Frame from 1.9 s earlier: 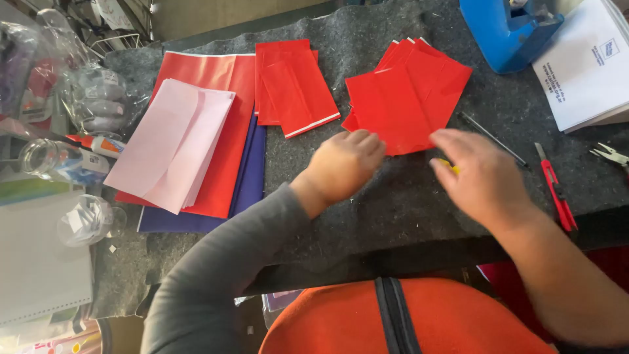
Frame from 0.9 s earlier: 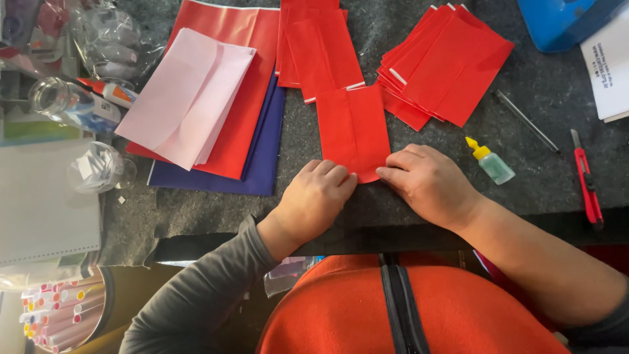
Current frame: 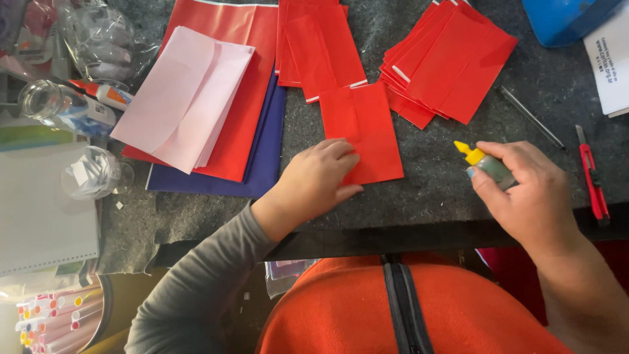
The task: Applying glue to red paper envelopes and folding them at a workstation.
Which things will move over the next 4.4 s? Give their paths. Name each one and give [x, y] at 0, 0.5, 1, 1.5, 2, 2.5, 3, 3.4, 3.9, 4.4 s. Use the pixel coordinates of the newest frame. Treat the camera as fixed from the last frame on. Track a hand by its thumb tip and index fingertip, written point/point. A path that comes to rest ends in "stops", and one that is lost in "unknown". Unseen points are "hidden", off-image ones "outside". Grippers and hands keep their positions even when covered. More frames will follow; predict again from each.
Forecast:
red paper envelope: [362, 133] [366, 128] [364, 125] [359, 122] stops
small glue bottle with yellow nozzle: [488, 166] [476, 170] [475, 172] [444, 164] [439, 157] [433, 160] [414, 172] [401, 180] [410, 180] [433, 162]
left hand: [357, 191]/[356, 159] [375, 185]/[369, 155] [380, 167]/[369, 156] [387, 154]/[373, 153] [388, 152]/[375, 152] [390, 153]/[374, 154] [391, 153]/[373, 154] [393, 154]/[372, 156] stops
right hand: [476, 169]/[484, 148] [464, 175]/[469, 156] [463, 176]/[469, 161] [430, 168]/[444, 152] [422, 161]/[441, 145] [416, 169]/[433, 151] [405, 177]/[417, 158] [388, 189]/[401, 168] [394, 190]/[408, 170] [415, 168]/[433, 150]

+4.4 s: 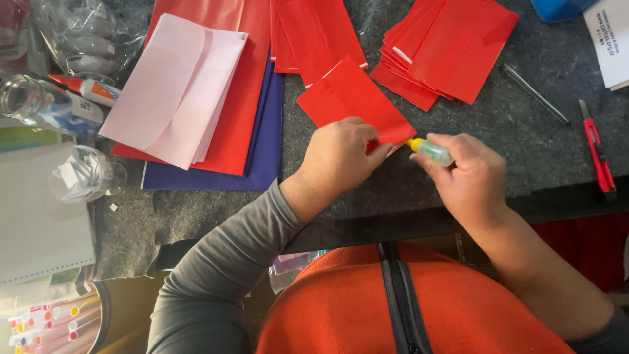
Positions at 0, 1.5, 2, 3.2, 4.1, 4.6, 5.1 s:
red paper envelope: [355, 110] [350, 120] [340, 126] [347, 121] stops
small glue bottle with yellow nozzle: [431, 151] [498, 136] stops
left hand: [391, 149]/[370, 147] [367, 179]/[362, 161] [344, 185]/[341, 177] [353, 176]/[346, 176] [345, 168]/[336, 165] [338, 172]/[330, 169] [329, 173]/[318, 169]
right hand: [412, 159]/[430, 139] [475, 137]/[493, 125] [381, 170]/[377, 161] [388, 171]/[391, 165] [383, 158]/[393, 152] stops

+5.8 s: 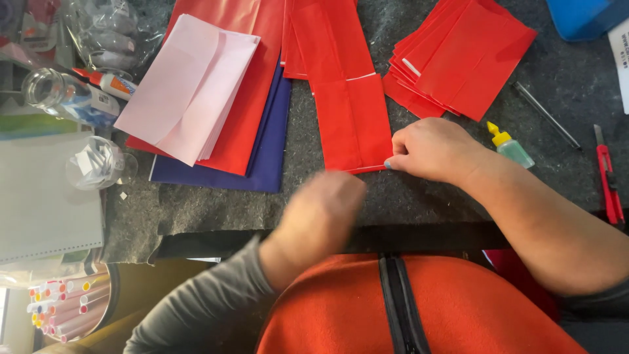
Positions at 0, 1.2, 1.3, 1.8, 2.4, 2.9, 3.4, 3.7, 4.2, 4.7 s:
small glue bottle with yellow nozzle: [512, 148] [512, 148] [512, 148] [512, 148] [512, 148] [523, 159] [359, 159] [328, 162] [319, 166] [325, 163]
left hand: [350, 211]/[357, 196] [382, 226]/[363, 172] [380, 230]/[359, 174] [367, 226]/[336, 176] [351, 186]/[341, 172] [348, 187]/[345, 185] [333, 201]/[338, 186] [332, 199]/[335, 188] [334, 202]/[337, 189] [335, 204]/[338, 189]
right hand: [392, 166]/[406, 161] [386, 203]/[381, 171] [385, 206]/[383, 171] [379, 202]/[383, 169] [456, 172]/[465, 159] [520, 168]/[536, 148] [367, 162]/[373, 146] [338, 166]/[349, 153] [327, 172]/[338, 161] [332, 171]/[343, 161]

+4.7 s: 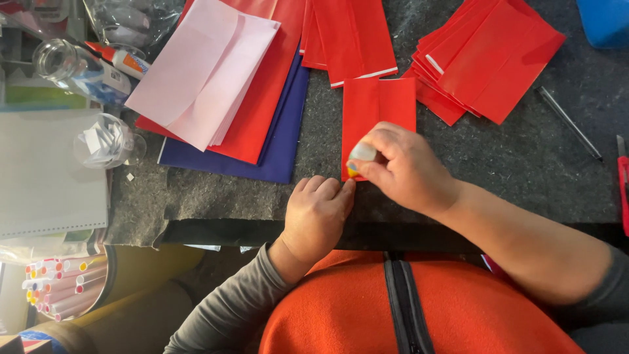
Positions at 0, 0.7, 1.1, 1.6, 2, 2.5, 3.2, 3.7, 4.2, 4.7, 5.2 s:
red paper envelope: [378, 118] [380, 118] [381, 126] [383, 130] [379, 130] [367, 128] [367, 128] [364, 122] [367, 128] [372, 125] [369, 123]
small glue bottle with yellow nozzle: [361, 155] [360, 157] [392, 158] [434, 159] [437, 157] [447, 137] [420, 148] [368, 155] [429, 145] [571, 121] [557, 135]
left hand: [351, 197]/[355, 182] [350, 200]/[355, 182] [354, 197]/[356, 183] [350, 199]/[356, 181] [350, 199]/[357, 182] [353, 194]/[356, 184] [353, 199]/[357, 184] [354, 200]/[357, 183] [353, 198]/[358, 184] [360, 200]/[359, 196] [376, 213]/[377, 194]
right hand: [352, 164]/[364, 154] [350, 166]/[364, 155] [382, 166]/[395, 156] [423, 166]/[436, 160] [423, 164]/[439, 156] [433, 139]/[449, 135] [408, 154]/[423, 149] [358, 164]/[372, 154] [417, 151]/[428, 145] [568, 138]/[592, 125] [486, 149]/[502, 144]

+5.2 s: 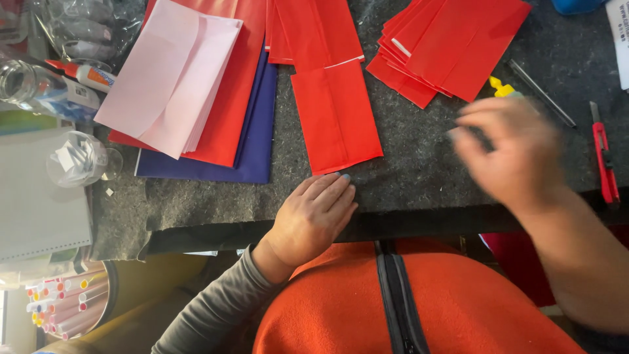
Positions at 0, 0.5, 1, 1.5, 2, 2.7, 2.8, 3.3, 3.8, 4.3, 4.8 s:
left hand: [354, 207]/[352, 188] [351, 208]/[351, 179] [354, 209]/[348, 170] [354, 210]/[345, 169] [353, 208]/[341, 169] [349, 215]/[325, 158] [328, 204]/[309, 156] [368, 214]/[356, 166] [356, 177]/[343, 144] [366, 174]/[345, 151] [361, 165]/[339, 145]
right hand: [456, 131]/[470, 124] [367, 158]/[372, 145] [378, 159]/[377, 149] [364, 187]/[359, 156] [376, 178]/[374, 149] [378, 182]/[375, 163] [380, 181]/[376, 164] [449, 140]/[439, 133] [426, 158]/[424, 152] [512, 108]/[464, 150] [534, 111]/[469, 142]

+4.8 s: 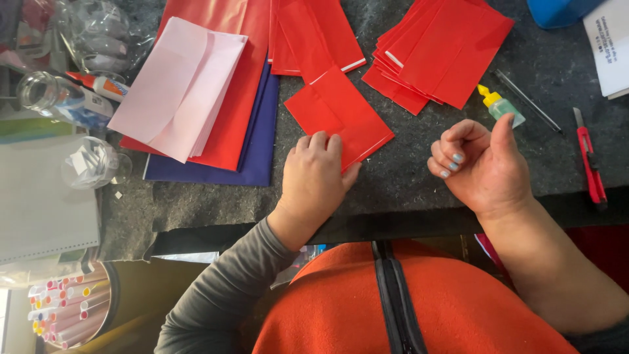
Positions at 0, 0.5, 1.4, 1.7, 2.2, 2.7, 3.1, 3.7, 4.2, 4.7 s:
red paper envelope: [339, 120] [334, 118] [336, 117] [342, 120] [308, 35] [315, 45] stops
red paper envelope: [457, 51] [457, 51] [457, 51] [457, 51] [457, 51] [468, 36] [428, 56] [347, 145] [349, 138] [349, 138]
left hand: [357, 168]/[336, 149] [392, 203]/[391, 137] [311, 101]/[298, 69] [318, 119]/[293, 85] outside [403, 80]/[432, 58] [387, 102]/[389, 93] [369, 205]/[364, 193] [389, 185]/[368, 155] [390, 179]/[367, 159]
right hand: [519, 115]/[459, 145] [503, 123]/[451, 154] [491, 125]/[445, 152] [486, 126]/[445, 152] [481, 125]/[444, 151] [481, 124]/[444, 150] [490, 125]/[448, 152] [424, 173]/[418, 160] [450, 169]/[446, 152] [441, 163]/[436, 151]

